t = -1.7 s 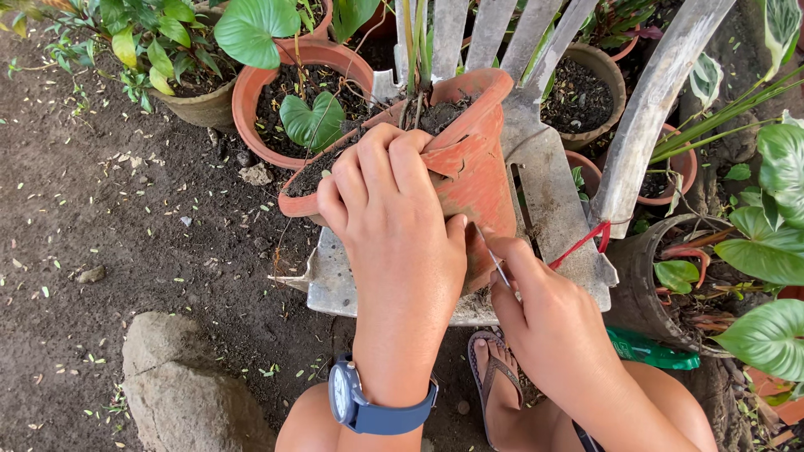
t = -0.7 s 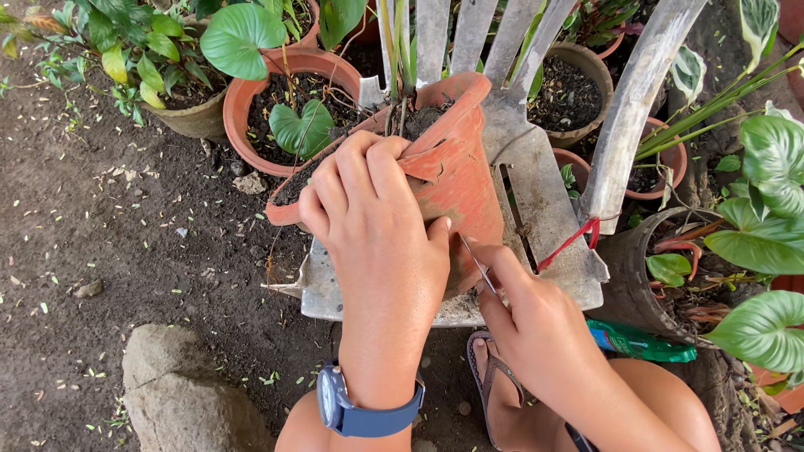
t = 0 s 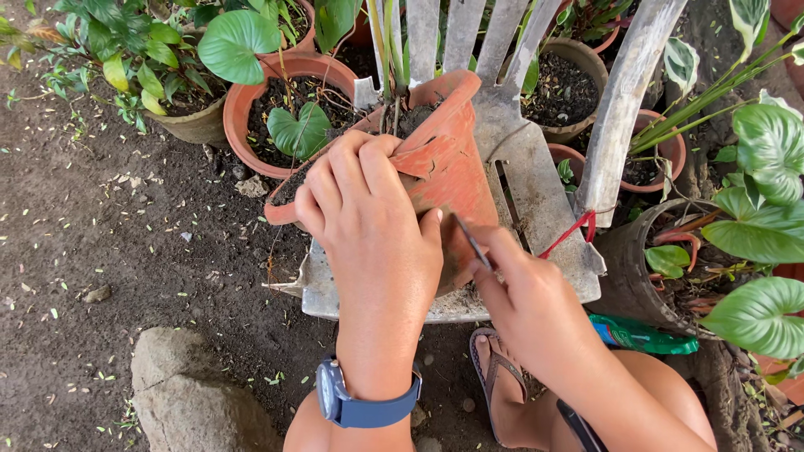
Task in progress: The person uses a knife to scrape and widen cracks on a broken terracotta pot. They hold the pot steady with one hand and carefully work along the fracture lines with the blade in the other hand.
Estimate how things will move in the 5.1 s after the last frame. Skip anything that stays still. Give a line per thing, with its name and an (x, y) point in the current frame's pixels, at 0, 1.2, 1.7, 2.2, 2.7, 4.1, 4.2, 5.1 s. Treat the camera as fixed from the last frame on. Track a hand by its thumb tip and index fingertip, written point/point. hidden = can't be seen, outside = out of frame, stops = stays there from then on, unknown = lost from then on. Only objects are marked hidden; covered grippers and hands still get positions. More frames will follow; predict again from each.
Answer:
kitchen knife with black handle: (528, 342) (518, 339) (519, 341) (516, 345) (512, 354) (594, 331) (584, 345) (575, 355)
right hand: (476, 270)/(474, 243) (475, 270)/(472, 230) (478, 272)/(473, 229) (475, 276)/(467, 227) (469, 276)/(466, 238) (577, 212)/(553, 207) (558, 230)/(534, 235) (494, 268)/(481, 252)

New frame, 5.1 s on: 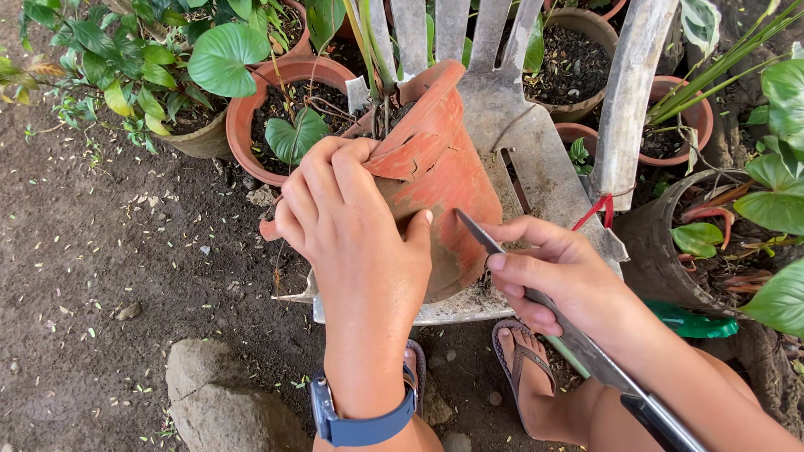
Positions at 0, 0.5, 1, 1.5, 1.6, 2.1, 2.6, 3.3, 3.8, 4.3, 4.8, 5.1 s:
kitchen knife with black handle: (593, 358) (582, 354) (567, 362) (571, 359) (571, 359) (564, 358) (565, 359) (571, 343) (566, 349) (554, 354) stops
right hand: (498, 265)/(485, 247) (486, 275)/(471, 250) (479, 281)/(462, 250) (483, 277)/(467, 245) (484, 277)/(467, 248) (479, 280)/(462, 245) (476, 276)/(459, 241) (475, 266)/(458, 227) (474, 271)/(456, 238) (467, 276)/(450, 240) (466, 277)/(452, 238) (471, 279)/(457, 243)

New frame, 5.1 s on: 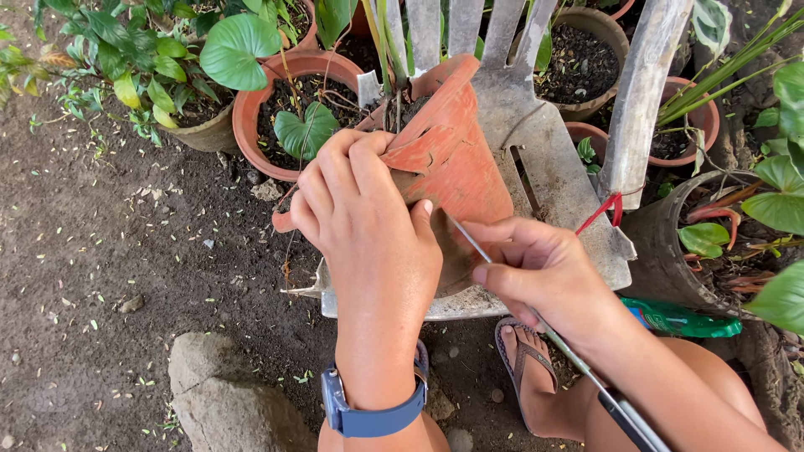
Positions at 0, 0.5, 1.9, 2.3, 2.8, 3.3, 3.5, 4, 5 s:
kitchen knife with black handle: (568, 349) (585, 341) (542, 340) (544, 327) (546, 329) (535, 343) (531, 338) (509, 352) (528, 340)
left hand: (430, 211)/(387, 141) (432, 211)/(390, 142) (410, 157)/(386, 135) (402, 162)/(375, 134) (404, 166)/(381, 136) (403, 164)/(379, 133) (404, 164)/(381, 135) (414, 162)/(391, 134) (404, 162)/(392, 143)
right hand: (484, 273)/(469, 238) (492, 263)/(476, 224) (460, 257)/(448, 221) (469, 245)/(458, 210) (463, 243)/(450, 206) (455, 262)/(443, 225) (457, 255)/(447, 216) (464, 242)/(447, 221) (471, 246)/(467, 213)

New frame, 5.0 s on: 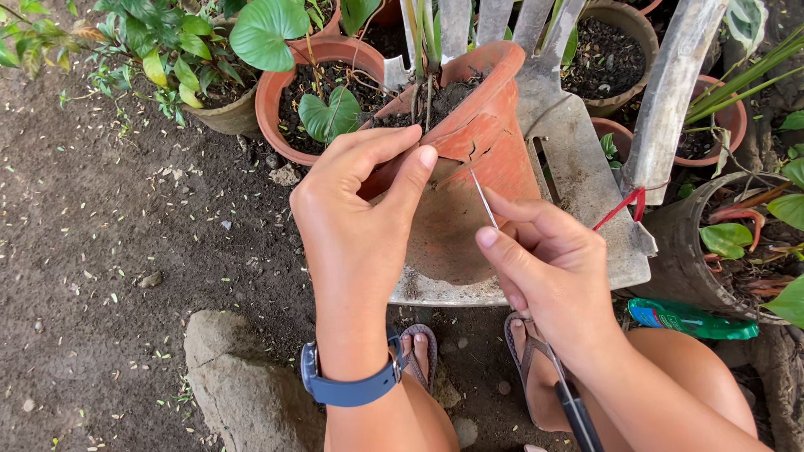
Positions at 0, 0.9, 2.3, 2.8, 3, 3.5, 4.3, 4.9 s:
kitchen knife with black handle: (543, 333) (527, 321) (539, 318) (543, 317) (545, 315) (544, 316) (535, 324) (538, 322)
cracked terracotta-colored pot with plant: (452, 164) (442, 167) (437, 180) (432, 185) stops
left hand: (426, 149)/(415, 129) (414, 142)/(403, 130) (409, 144)/(399, 138) stops
right hand: (487, 237)/(483, 205) (460, 238)/(461, 202) (464, 233)/(464, 197) (468, 233)/(468, 198) (474, 224)/(474, 193) (474, 222)/(472, 191) (463, 236)/(462, 203) (468, 238)/(468, 203)

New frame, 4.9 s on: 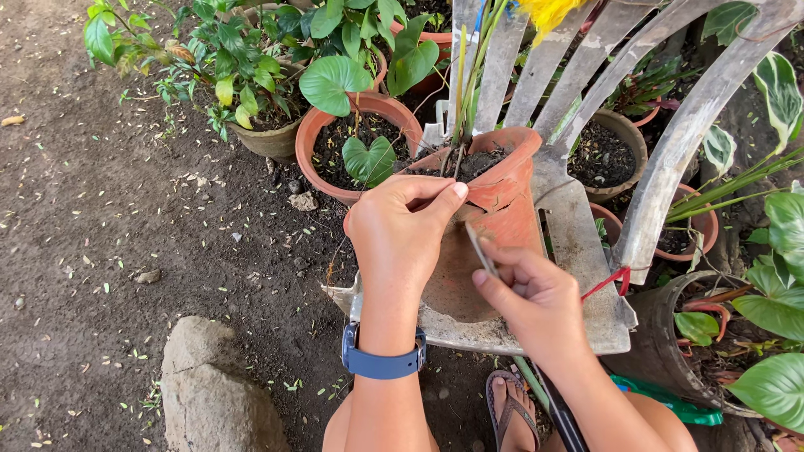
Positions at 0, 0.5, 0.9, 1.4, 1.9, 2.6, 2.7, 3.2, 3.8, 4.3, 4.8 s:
right hand: (481, 276)/(484, 248) (476, 275)/(479, 244) (474, 276)/(472, 253) (476, 276)/(468, 261) (492, 266)/(487, 250) (501, 266)/(493, 248) (500, 263)/(494, 245) (495, 266)/(490, 248) (496, 263)/(491, 243) (475, 276)/(469, 255) (487, 267)/(485, 246)

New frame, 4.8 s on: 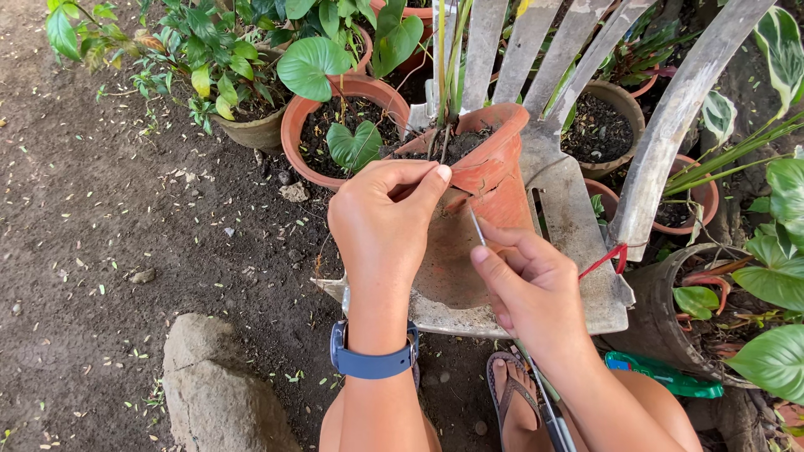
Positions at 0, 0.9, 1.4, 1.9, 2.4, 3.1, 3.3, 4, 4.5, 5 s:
kitchen knife with black handle: (529, 352) (529, 354) (533, 346) (532, 349) (539, 338) (525, 345) (526, 342) (518, 352) (525, 356) (530, 351)
right hand: (479, 255)/(477, 232) (478, 258)/(476, 239) (484, 250)/(480, 227) (485, 250)/(480, 230) (483, 247)/(481, 225) (471, 251)/(470, 230) (473, 247)/(475, 224) (465, 258)/(457, 240) (471, 255)/(465, 236) (479, 252)/(472, 228)

